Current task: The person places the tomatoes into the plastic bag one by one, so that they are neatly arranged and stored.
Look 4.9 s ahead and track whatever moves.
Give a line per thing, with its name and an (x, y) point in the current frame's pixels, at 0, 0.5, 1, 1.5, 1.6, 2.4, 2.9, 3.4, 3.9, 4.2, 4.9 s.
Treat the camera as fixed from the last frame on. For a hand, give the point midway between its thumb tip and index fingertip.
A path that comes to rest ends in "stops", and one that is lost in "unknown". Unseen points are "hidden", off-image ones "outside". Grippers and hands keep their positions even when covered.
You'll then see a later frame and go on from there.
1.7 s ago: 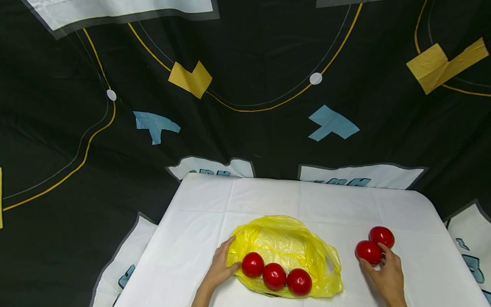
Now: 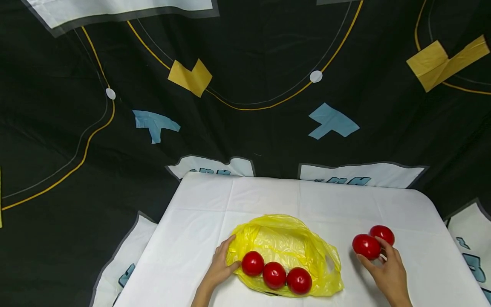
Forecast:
red tomato: (366, 246) (351, 239) (321, 238) (294, 245) (290, 245) (278, 245) (272, 247) stops
right hand: (360, 244) (345, 237) (313, 236) (286, 243) (283, 243) (271, 243) (266, 243) stops

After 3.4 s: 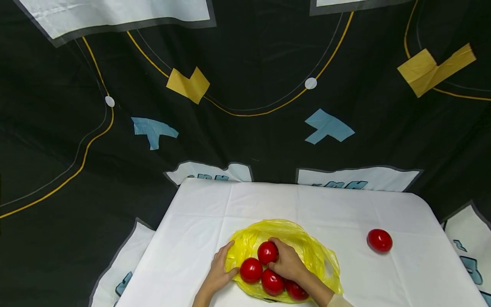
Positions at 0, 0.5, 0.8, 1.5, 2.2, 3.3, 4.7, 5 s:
right hand: (263, 250) (262, 250) (262, 250) (264, 247) (276, 245) (373, 234) stops

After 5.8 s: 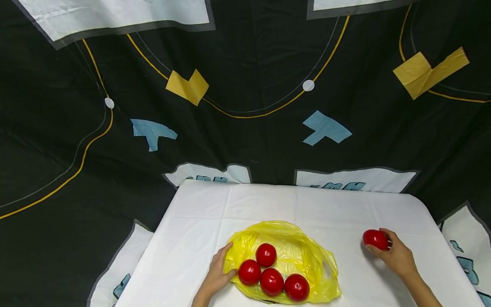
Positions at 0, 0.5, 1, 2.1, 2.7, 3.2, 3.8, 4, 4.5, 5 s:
red tomato: (375, 240) (364, 239) (347, 238) (299, 258) (291, 261) (291, 262) (288, 261) stops
right hand: (367, 237) (356, 235) (337, 235) (287, 254) (280, 258) (280, 259) (278, 258) (277, 258) (277, 261) (277, 263)

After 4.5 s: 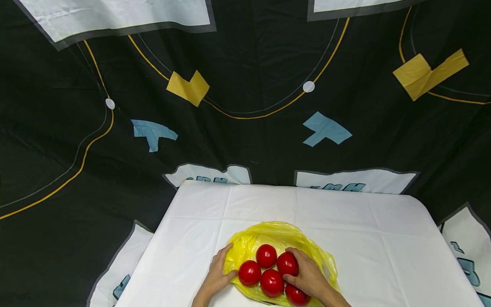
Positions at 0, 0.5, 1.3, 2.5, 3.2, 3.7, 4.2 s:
right hand: (277, 262) (277, 263) (277, 263) (276, 263) (278, 261) (280, 258) (290, 255)

